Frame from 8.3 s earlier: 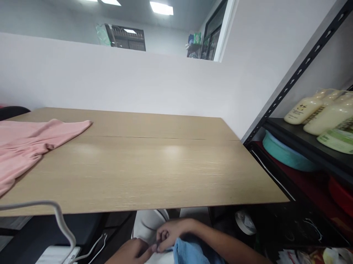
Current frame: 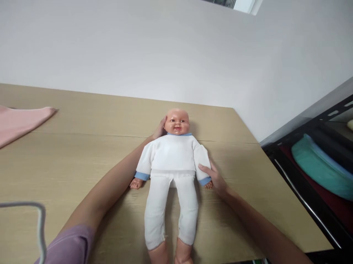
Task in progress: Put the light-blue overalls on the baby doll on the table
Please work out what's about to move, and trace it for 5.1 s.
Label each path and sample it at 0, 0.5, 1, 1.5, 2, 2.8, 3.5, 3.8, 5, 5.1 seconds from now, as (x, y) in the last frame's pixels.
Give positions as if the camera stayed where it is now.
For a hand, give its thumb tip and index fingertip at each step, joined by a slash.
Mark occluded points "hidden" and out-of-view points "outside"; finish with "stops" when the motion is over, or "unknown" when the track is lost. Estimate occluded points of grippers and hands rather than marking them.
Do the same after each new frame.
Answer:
baby doll in white clothes: (173, 171) (172, 164) stops
left hand: (167, 115)/(181, 120) (167, 113)/(181, 122) (170, 117)/(178, 123) (172, 117)/(179, 121) (171, 117)/(179, 121) (171, 124)/(173, 116) (172, 124)/(173, 116) (172, 124)/(172, 116) stops

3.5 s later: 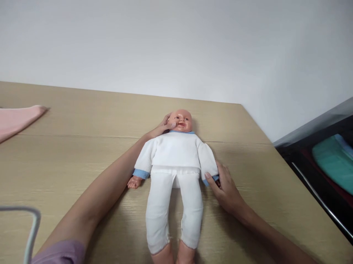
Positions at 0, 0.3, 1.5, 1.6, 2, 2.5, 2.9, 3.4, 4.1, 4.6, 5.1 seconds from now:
left hand: (175, 124)/(176, 114) (175, 124)/(175, 114) (176, 124)/(176, 113) (174, 122)/(174, 111) (212, 153)/(206, 158) outside outside (198, 263)/(196, 248) outside unknown
right hand: (207, 173)/(209, 163) (207, 173)/(209, 163) (208, 173)/(217, 154) (210, 172)/(217, 154) (212, 192)/(213, 197) outside outside outside/(232, 255) outside outside (262, 246)/(222, 174)

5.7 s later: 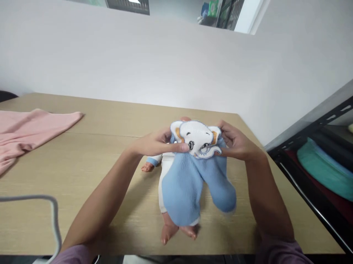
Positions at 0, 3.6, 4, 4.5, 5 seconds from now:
light-blue elephant overalls: (194, 169) (192, 150) (192, 150) (199, 144) (186, 219)
left hand: (190, 151)/(191, 145) (180, 145)/(180, 154) (178, 151)/(175, 152) (189, 148)/(186, 132) (173, 195)/(169, 185)
right hand: (211, 154)/(211, 138) (204, 164)/(199, 153) (206, 171)/(188, 150) (197, 144)/(196, 136) (182, 197)/(177, 193)

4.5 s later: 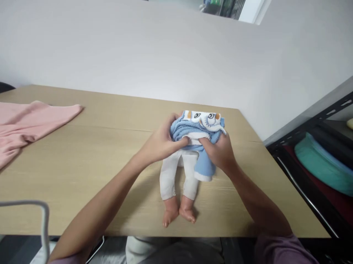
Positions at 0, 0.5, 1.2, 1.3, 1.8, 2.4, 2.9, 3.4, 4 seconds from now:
light-blue elephant overalls: (199, 136) (186, 187) (179, 217) (178, 218) (178, 220) (181, 207) (182, 190) (184, 184) (182, 188)
left hand: (189, 139)/(187, 124) (173, 183)/(169, 174) (166, 209)/(165, 205) (166, 208)/(166, 205) (162, 213)/(161, 203) (161, 205)/(161, 191) (167, 191)/(168, 187) (168, 189)/(168, 183) (156, 163)/(161, 167)
right hand: (197, 136)/(196, 129) (182, 186)/(177, 182) (175, 214)/(170, 196) (175, 215)/(170, 191) (173, 216)/(171, 189) (172, 209)/(173, 194) (177, 197)/(171, 177) (183, 193)/(174, 171) (194, 186)/(196, 179)

